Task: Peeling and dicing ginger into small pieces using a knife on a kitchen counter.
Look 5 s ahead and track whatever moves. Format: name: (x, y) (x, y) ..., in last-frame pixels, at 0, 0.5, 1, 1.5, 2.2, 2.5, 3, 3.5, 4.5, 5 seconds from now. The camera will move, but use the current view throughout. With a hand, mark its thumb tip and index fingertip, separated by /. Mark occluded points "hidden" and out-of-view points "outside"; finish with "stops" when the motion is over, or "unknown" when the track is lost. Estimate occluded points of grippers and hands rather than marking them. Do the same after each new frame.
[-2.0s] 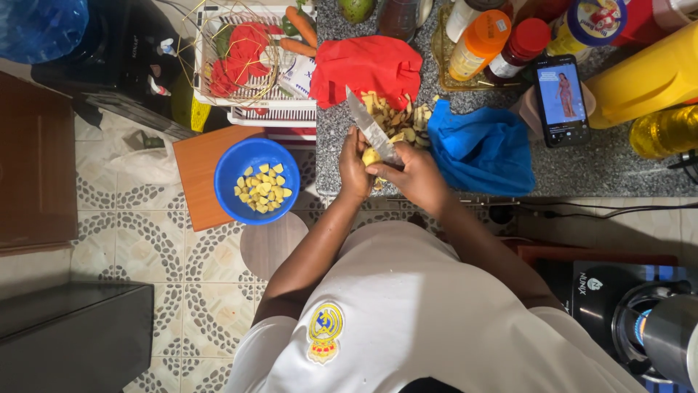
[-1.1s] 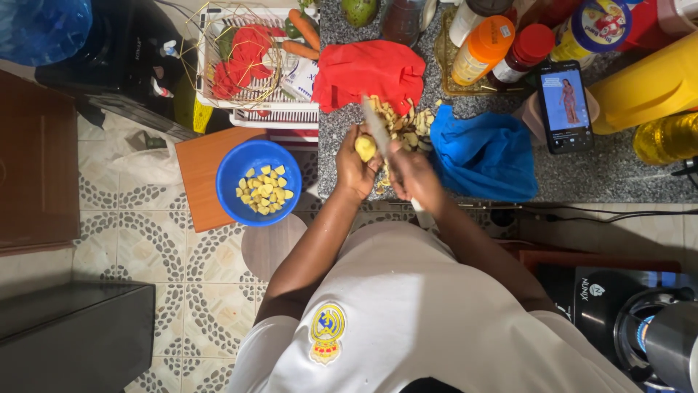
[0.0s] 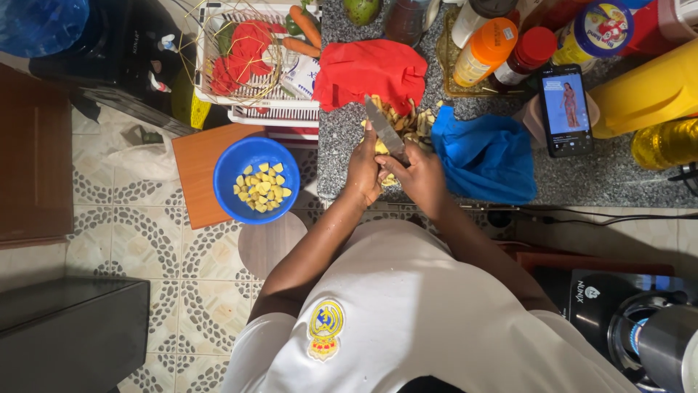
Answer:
kitchen knife: (395, 146) (387, 148) (396, 152) (394, 155) (389, 129) (377, 131) (402, 122) (421, 134) (408, 128) (405, 138)
small peeled ginger piece: (382, 146) (379, 152) (379, 160) (387, 162) (371, 141) (363, 136) (380, 127) (401, 141) (398, 136) (393, 135)
left hand: (369, 126)/(390, 143) (370, 136)/(385, 147) (374, 125)/(389, 133) (376, 137)/(387, 135) (369, 110)/(377, 125) (364, 104)/(373, 113) (363, 100)/(388, 115) (399, 113)/(408, 129) (381, 106)/(400, 120) (379, 116)/(396, 122)
right hand: (379, 157)/(393, 145) (382, 155)/(399, 169) (380, 168)/(385, 164) (395, 169)/(412, 175) (366, 138)/(383, 145) (361, 140)/(381, 156) (397, 133)/(396, 156) (395, 157)/(411, 147) (402, 142)/(411, 162) (423, 136)/(412, 167)

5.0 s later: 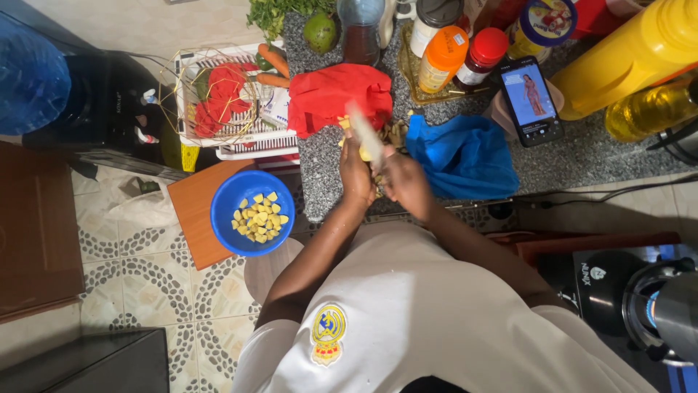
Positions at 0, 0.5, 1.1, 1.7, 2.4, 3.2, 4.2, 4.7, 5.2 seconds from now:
kitchen knife: (376, 154) (387, 149) (374, 159) (353, 186) (479, 140) (480, 158) (483, 161) (479, 165) (476, 170)
small peeled ginger piece: (365, 153) (374, 165) (371, 171) (348, 162) (250, 225) hidden hidden hidden hidden
blue fabric bag: (462, 157) (462, 157) (462, 157) (462, 157) (462, 157) (453, 157) (449, 138) (451, 154) (461, 156)
left hand: (349, 137)/(366, 140) (374, 138)/(376, 144) (364, 148)/(373, 147) (336, 150)/(346, 149) (241, 221)/(248, 215) (438, 186)/(439, 172) (439, 178)/(446, 162) (454, 217)/(465, 196) (446, 194)/(452, 187)
right hand: (393, 150)/(388, 181) (366, 176)/(380, 154) (361, 173)/(378, 182) (365, 172)/(370, 202) (495, 134)/(464, 168) (468, 170)/(486, 163) (471, 176)/(478, 160) (491, 173)/(492, 171) (473, 184)/(485, 169)

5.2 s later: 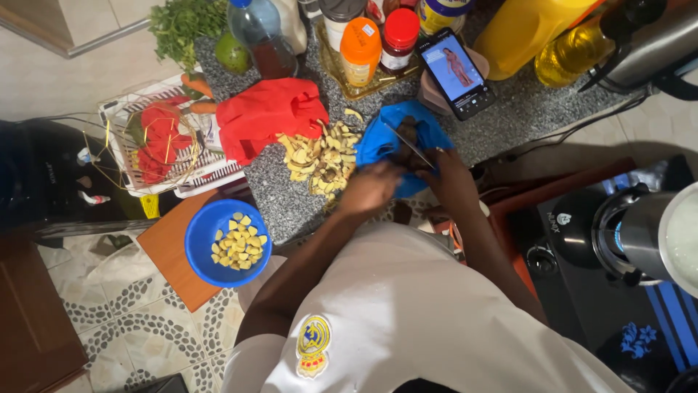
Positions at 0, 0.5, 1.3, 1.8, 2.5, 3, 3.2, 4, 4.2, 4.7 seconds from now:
kitchen knife: (420, 155) (427, 155) (341, 162) (326, 169) (311, 168) (318, 168) (315, 172) (307, 183) (323, 158) (322, 164)
round brown-skinned ginger piece: hidden hidden (322, 171) (307, 183) (310, 179) (315, 183) (314, 184) (305, 172) (306, 175) (316, 180)
left hand: (397, 187)/(402, 178) (397, 169)/(397, 149) (309, 148)/(328, 155) (291, 160)/(306, 160) (294, 164)/(303, 163) (301, 163)/(306, 154) (298, 167)/(304, 157) (288, 174)/(296, 165) (292, 162)/(303, 162) (299, 158)/(310, 161)
right hand: (421, 170)/(429, 152) (415, 174)/(432, 150) (350, 163)/(346, 172) (316, 199)/(325, 172) (312, 180)/(331, 192) (312, 199)/(325, 186) (314, 195)/(328, 196) (316, 191)/(324, 200) (327, 167)/(331, 181) (312, 190)/(321, 181)

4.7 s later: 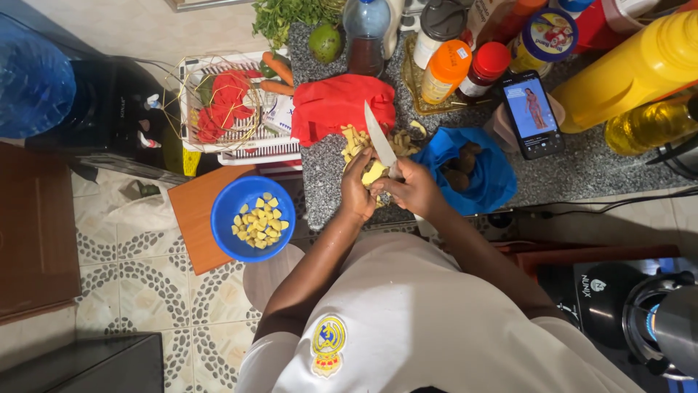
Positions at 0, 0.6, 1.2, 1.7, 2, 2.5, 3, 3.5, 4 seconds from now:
kitchen knife: (388, 159) (370, 171) (380, 167) (375, 172) (369, 177) (355, 172) (361, 159) (366, 159) (358, 170)
round brown-skinned ginger piece: (374, 174) (366, 178) (367, 177) (370, 182) (362, 182) (353, 179) (358, 176) stops
left hand: (365, 148)/(374, 154) (352, 155)/(364, 151) (358, 154)/(362, 153) (353, 160)/(364, 165) (344, 161)/(358, 163) (332, 165)/(346, 166) (346, 153)/(353, 151) (352, 155)/(360, 146) (339, 166)/(352, 157)
right hand: (372, 181)/(382, 175) (358, 183)/(381, 188) (377, 183)/(384, 189) (367, 194)/(378, 188) (362, 192)/(376, 190) (353, 185)/(371, 187) (363, 164)/(380, 194) (355, 176)/(381, 185) (354, 179)/(377, 192)

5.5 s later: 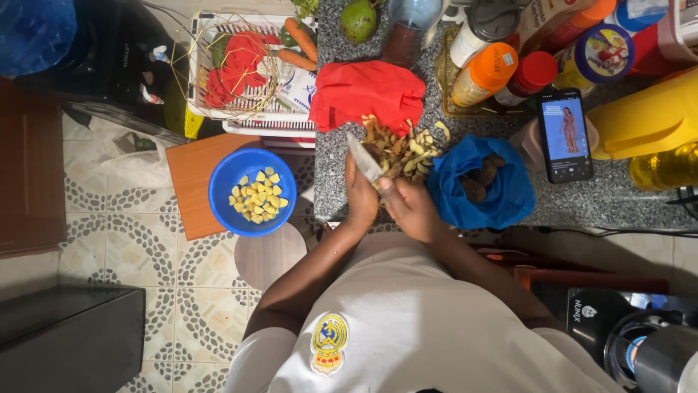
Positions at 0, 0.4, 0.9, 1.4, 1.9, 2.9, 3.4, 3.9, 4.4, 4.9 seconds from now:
kitchen knife: (375, 176) (401, 163) (399, 168) (403, 169) (403, 169) (389, 169) (391, 172) (377, 182) (405, 168) (400, 173)
left hand: (357, 156)/(370, 154) (359, 147)/(384, 158) (360, 148)/(382, 158) (365, 147)/(381, 159) (364, 149)/(381, 162) (370, 154)/(378, 142) (370, 157)/(378, 147) (367, 156)/(381, 158) stops
right hand: (383, 180)/(391, 209) (389, 174)/(395, 184) (383, 192)/(388, 172) (389, 190)/(393, 173) (387, 188)/(391, 181) (386, 184)/(402, 202) (376, 188)/(397, 197) (371, 188)/(395, 201) (387, 189)/(398, 173) (382, 187)/(392, 191)

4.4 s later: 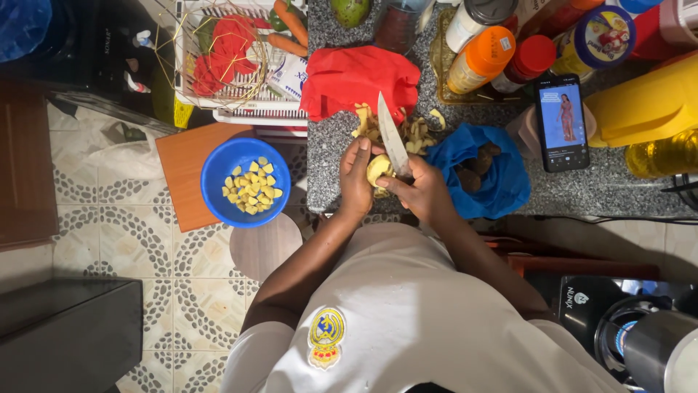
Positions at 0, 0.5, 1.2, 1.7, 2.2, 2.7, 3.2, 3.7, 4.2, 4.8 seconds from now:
kitchen knife: (399, 159) (394, 165) (396, 161) (391, 172) (404, 158) (400, 164) (382, 168) (398, 156) (391, 158) (391, 150)
left hand: (362, 140)/(378, 151) (359, 144)/(375, 154) (348, 142)/(376, 143) (362, 153)/(373, 145) (343, 137)/(375, 145) (359, 143)/(382, 154) (344, 148)/(368, 144) (354, 134)/(383, 143) (367, 132)/(389, 144) (366, 141)/(380, 141)
right hand: (381, 181)/(392, 165) (376, 180)/(386, 183) (403, 161)/(396, 196) (369, 193)/(388, 188) (398, 167)/(397, 178) (378, 187)/(392, 170) (370, 184)/(382, 188) (381, 175)/(394, 170) (372, 176)/(384, 166) (383, 164)/(393, 174)

